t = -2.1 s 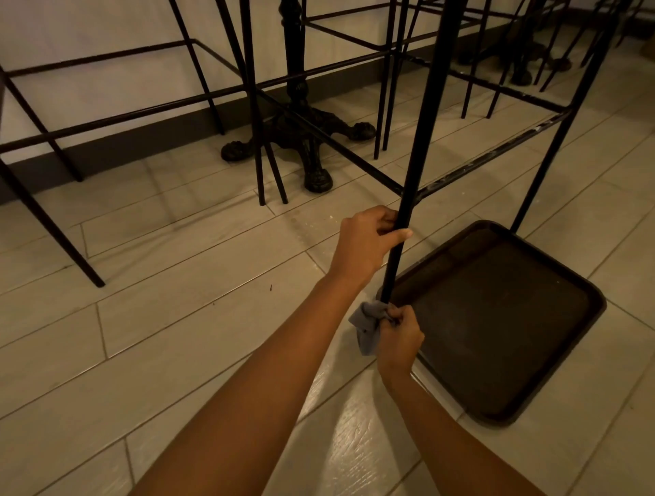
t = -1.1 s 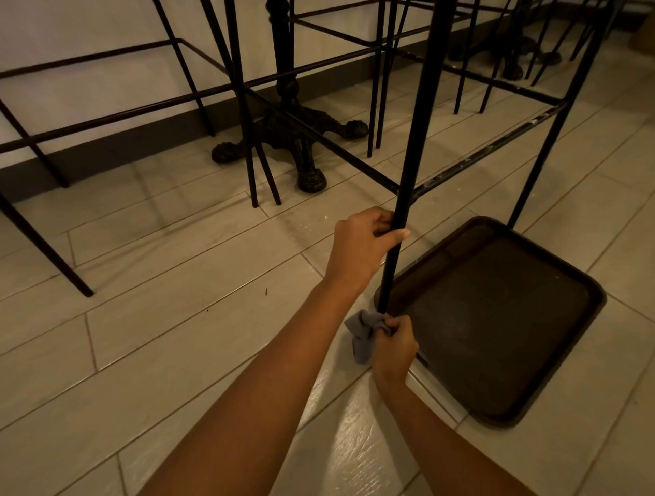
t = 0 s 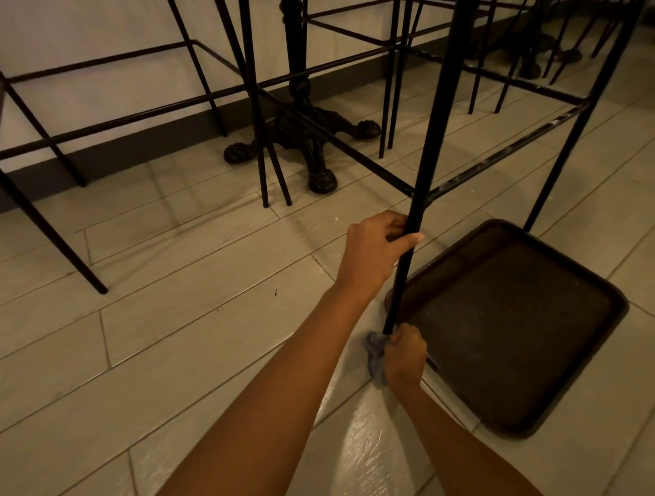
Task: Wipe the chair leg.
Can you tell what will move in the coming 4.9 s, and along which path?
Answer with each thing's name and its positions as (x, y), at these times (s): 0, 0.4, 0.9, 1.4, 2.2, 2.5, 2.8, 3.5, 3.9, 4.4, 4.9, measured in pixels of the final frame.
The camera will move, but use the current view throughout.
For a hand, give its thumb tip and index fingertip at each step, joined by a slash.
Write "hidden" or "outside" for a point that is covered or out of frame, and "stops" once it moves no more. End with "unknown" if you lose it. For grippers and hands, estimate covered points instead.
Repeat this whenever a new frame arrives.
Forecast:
gray cleaning cloth: (377, 355) (372, 345) (373, 336) (379, 324) (408, 257) (413, 238) (408, 231) (415, 213) (424, 192) (443, 178) (458, 181)
left hand: (418, 231)/(410, 217) (419, 231)/(410, 218) (420, 232)/(411, 219) (420, 234)/(411, 223) (423, 232)/(413, 224) (413, 223)/(394, 197) (401, 238)/(394, 215) (434, 262)/(424, 203) (450, 240)/(453, 186) (461, 227)/(488, 160) (448, 206)/(448, 157)
right hand: (396, 338)/(394, 335) (396, 339)/(391, 336) (395, 332)/(391, 334) (398, 317)/(396, 322) (414, 248)/(417, 250) (416, 231)/(420, 229) (414, 223)/(418, 220) (428, 218)/(429, 215) (442, 198)/(452, 195) (481, 188)/(475, 172) (518, 171)/(509, 142)

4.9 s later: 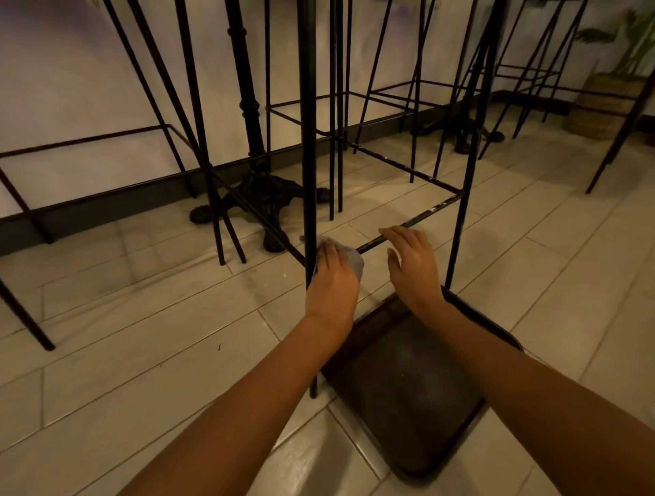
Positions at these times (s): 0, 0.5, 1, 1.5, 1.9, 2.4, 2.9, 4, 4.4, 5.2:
gray cleaning cloth: (344, 260) (352, 260) (358, 255) (366, 251) (358, 256) (374, 247) (379, 246) (397, 238) (375, 235) (397, 227)
left hand: (337, 279)/(336, 242) (344, 301)/(344, 272) (355, 271)/(363, 237) (361, 265)/(366, 230) (350, 278)/(356, 234) (367, 266)/(371, 229) (370, 264)/(376, 225) (392, 251)/(394, 217) (372, 264)/(354, 223) (379, 251)/(377, 228)
right hand: (394, 251)/(385, 229) (389, 250)/(384, 231) (389, 247)/(382, 232) (395, 241)/(395, 226) (395, 240)/(394, 225) (400, 236)/(401, 222) (399, 238)/(398, 225) (405, 236)/(400, 221) (378, 244)/(368, 223) (388, 241)/(384, 227)

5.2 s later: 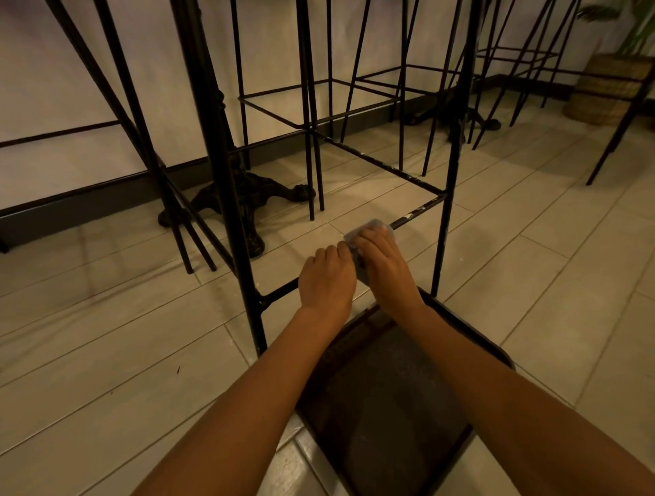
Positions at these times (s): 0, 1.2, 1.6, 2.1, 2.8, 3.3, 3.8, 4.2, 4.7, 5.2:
gray cleaning cloth: (363, 240) (384, 234) (387, 229) (406, 220) (415, 217) (416, 215) (418, 214) (420, 213) (429, 205) (429, 209)
left hand: (343, 269)/(341, 242) (357, 262)/(357, 229) (364, 263)/(367, 218) (367, 252)/(365, 224) (372, 260)/(374, 213) (376, 247)/(367, 232) (377, 250)/(368, 228) (387, 241)/(384, 209) (384, 245)/(383, 218) (383, 244)/(382, 217)
right hand: (351, 258)/(349, 240) (365, 261)/(363, 233) (371, 250)/(372, 229) (392, 243)/(389, 222) (403, 240)/(399, 219) (404, 241)/(401, 216) (407, 236)/(404, 215) (409, 237)/(404, 213) (423, 229)/(420, 207) (425, 216)/(422, 200)

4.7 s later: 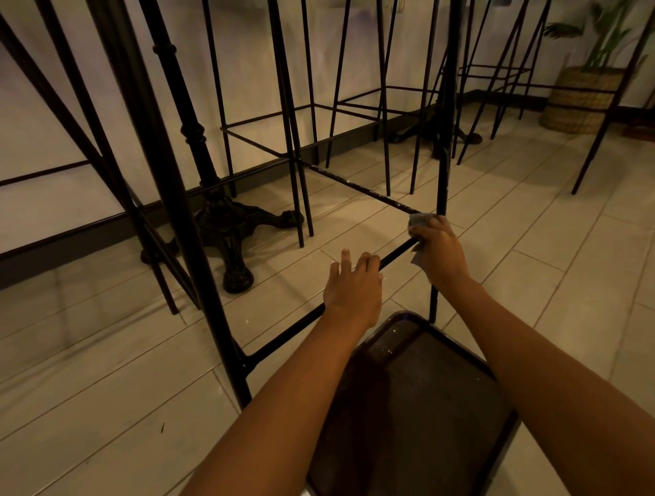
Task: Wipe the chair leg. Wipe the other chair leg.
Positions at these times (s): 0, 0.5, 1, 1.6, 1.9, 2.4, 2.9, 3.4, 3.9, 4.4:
gray cleaning cloth: (421, 233) (421, 239) (423, 238) (414, 251) (416, 247) (422, 244) (406, 255) (422, 251) (480, 230) outside
left hand: (377, 282)/(374, 252) (376, 280)/(373, 250) (374, 282)/(373, 257) (376, 276)/(373, 252) (376, 277)/(372, 254) (376, 278)/(371, 254) (389, 274)/(373, 254) (427, 277)/(420, 243) (466, 198)/(471, 191) outside
right hand: (416, 259)/(411, 236) (418, 246)/(413, 229) (423, 243)/(414, 227) (412, 248)/(402, 238) (414, 245)/(406, 234) (418, 250)/(409, 233) (401, 259)/(395, 245) (425, 251)/(410, 233) (515, 193)/(515, 202) outside

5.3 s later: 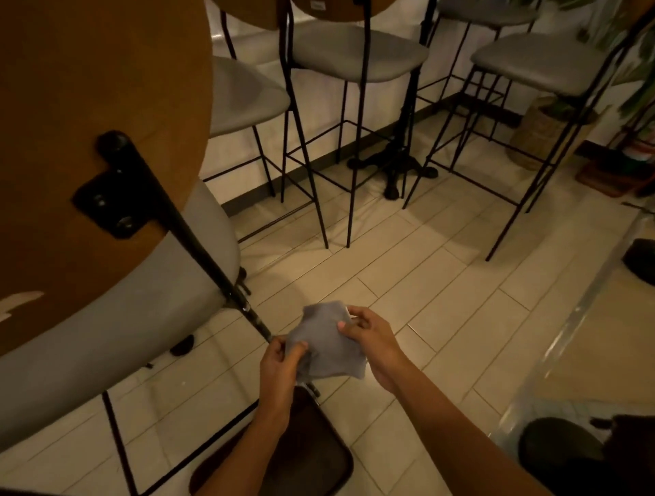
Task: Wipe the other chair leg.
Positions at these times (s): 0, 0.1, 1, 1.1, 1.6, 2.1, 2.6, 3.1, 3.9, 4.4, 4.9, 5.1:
gray cleaning cloth: (327, 343) (328, 335) (313, 267) (305, 270) (287, 280) (264, 300) (251, 272) (225, 279) (225, 282) (231, 288) (222, 281) (222, 281)
left hand: (303, 345)/(306, 338) (306, 335)/(306, 329) (301, 272)/(293, 261) (293, 275)/(285, 265) (275, 291)/(261, 279) (259, 303)/(245, 299) (259, 314)/(251, 312) (255, 321)/(252, 323) stops
right hand: (336, 322)/(339, 310) (337, 313)/(338, 302) (311, 252)/(304, 242) (305, 256)/(297, 245) (289, 268)/(275, 267) (261, 299)/(248, 295) (252, 263)/(248, 254) (228, 283)/(217, 273) (230, 284)/(224, 283) (231, 288)/(219, 286) (227, 283)/(218, 282) (227, 283)/(216, 279)

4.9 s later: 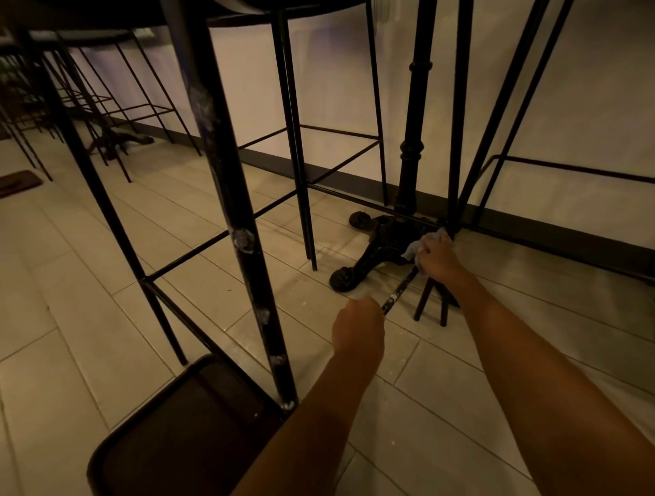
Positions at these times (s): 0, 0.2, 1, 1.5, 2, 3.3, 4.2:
gray cleaning cloth: (422, 248) (420, 245) (418, 253) (413, 262) (411, 267) (398, 293) (396, 291)
right hand: (422, 253)/(417, 245) (420, 252)/(420, 239) (421, 254)/(419, 251) (413, 263)/(407, 258) (411, 266)/(407, 253) (401, 282)/(390, 278) (388, 292)/(384, 276)

